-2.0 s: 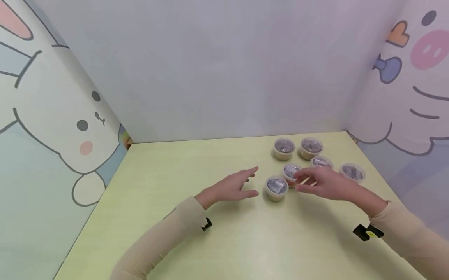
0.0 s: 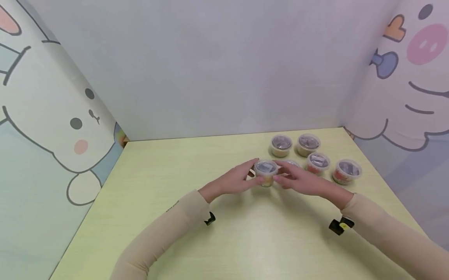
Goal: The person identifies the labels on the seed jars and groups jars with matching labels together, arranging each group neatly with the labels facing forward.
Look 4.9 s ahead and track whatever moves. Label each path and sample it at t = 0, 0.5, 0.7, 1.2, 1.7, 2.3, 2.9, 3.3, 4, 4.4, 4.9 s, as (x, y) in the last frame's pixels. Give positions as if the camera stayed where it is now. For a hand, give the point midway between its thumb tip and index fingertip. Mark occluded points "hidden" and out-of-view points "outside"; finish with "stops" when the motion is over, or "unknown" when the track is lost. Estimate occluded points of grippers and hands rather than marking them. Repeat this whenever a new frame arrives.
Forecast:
small seed jar with orange label: (265, 172) (255, 151) (251, 144) (244, 142) (240, 147) (238, 147) (236, 146) (235, 147) (233, 145) (231, 145) (228, 143)
left hand: (267, 173) (252, 145) (245, 135) (239, 136) (236, 144) (232, 142) (230, 141) (230, 142) (230, 139) (227, 137) (220, 134)
right hand: (274, 171) (264, 144) (258, 137) (248, 136) (245, 141) (242, 140) (240, 139) (240, 139) (239, 137) (237, 137) (233, 137)

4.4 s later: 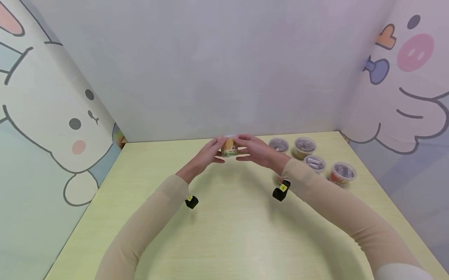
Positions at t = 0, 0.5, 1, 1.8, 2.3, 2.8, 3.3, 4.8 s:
small seed jar with orange label: (229, 146) (226, 145) (224, 146) (220, 147) (206, 144) (194, 148) (189, 152) (189, 150)
left hand: (226, 138) (219, 135) (217, 136) (213, 137) (198, 135) (186, 141) (180, 146) (180, 145)
right hand: (235, 138) (231, 138) (230, 139) (224, 140) (209, 139) (198, 144) (193, 148) (193, 147)

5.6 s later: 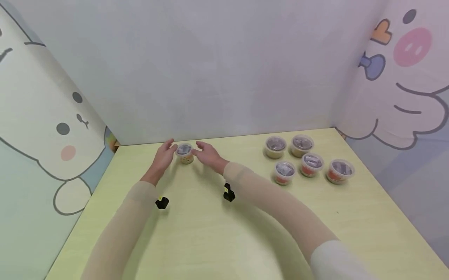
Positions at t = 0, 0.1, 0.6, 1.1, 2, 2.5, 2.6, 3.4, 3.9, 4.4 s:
left hand: (172, 141) (173, 140) (196, 138) (234, 146) (276, 172) (278, 172) stops
right hand: (193, 145) (194, 144) (220, 143) (266, 140) (291, 166) (292, 172) stops

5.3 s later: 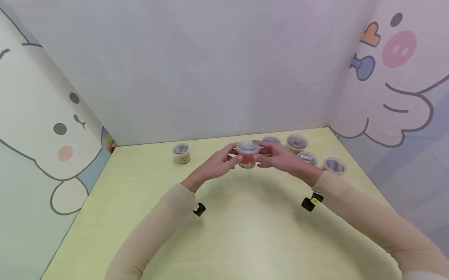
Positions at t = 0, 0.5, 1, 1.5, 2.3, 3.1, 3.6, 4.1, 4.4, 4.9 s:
small seed jar with red label: (247, 155) (234, 153) (225, 158) (223, 158) (223, 159) (226, 158) stops
left hand: (243, 152) (230, 150) (220, 156) (219, 158) (218, 157) (218, 156) (219, 154) stops
right hand: (253, 150) (239, 148) (231, 153) (228, 154) (230, 154) (233, 152) (233, 153) (234, 154) (235, 153) (236, 150)

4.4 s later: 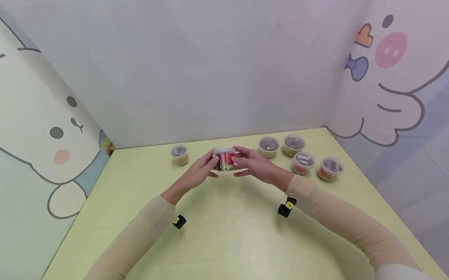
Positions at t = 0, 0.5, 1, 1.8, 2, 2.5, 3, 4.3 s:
small seed jar with red label: (224, 159) (225, 159) (222, 159) (222, 161) (222, 161) (222, 162) (220, 163) (183, 171)
left hand: (219, 154) (219, 155) (218, 155) (217, 157) (216, 158) (215, 159) (213, 158) (177, 169)
right hand: (232, 154) (234, 151) (232, 150) (230, 153) (229, 153) (228, 154) (224, 154) (188, 166)

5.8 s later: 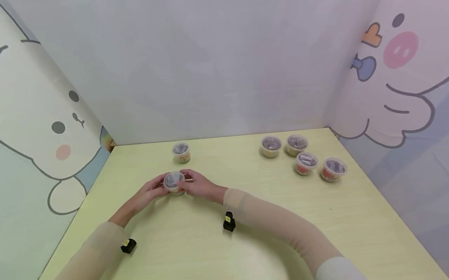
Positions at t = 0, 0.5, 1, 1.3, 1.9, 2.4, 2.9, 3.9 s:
left hand: (166, 182) (166, 181) (170, 169) (188, 161) (239, 142) (258, 138) (264, 139) (265, 140)
right hand: (175, 179) (177, 176) (196, 160) (221, 142) (275, 127) (279, 135) (281, 139) (279, 139)

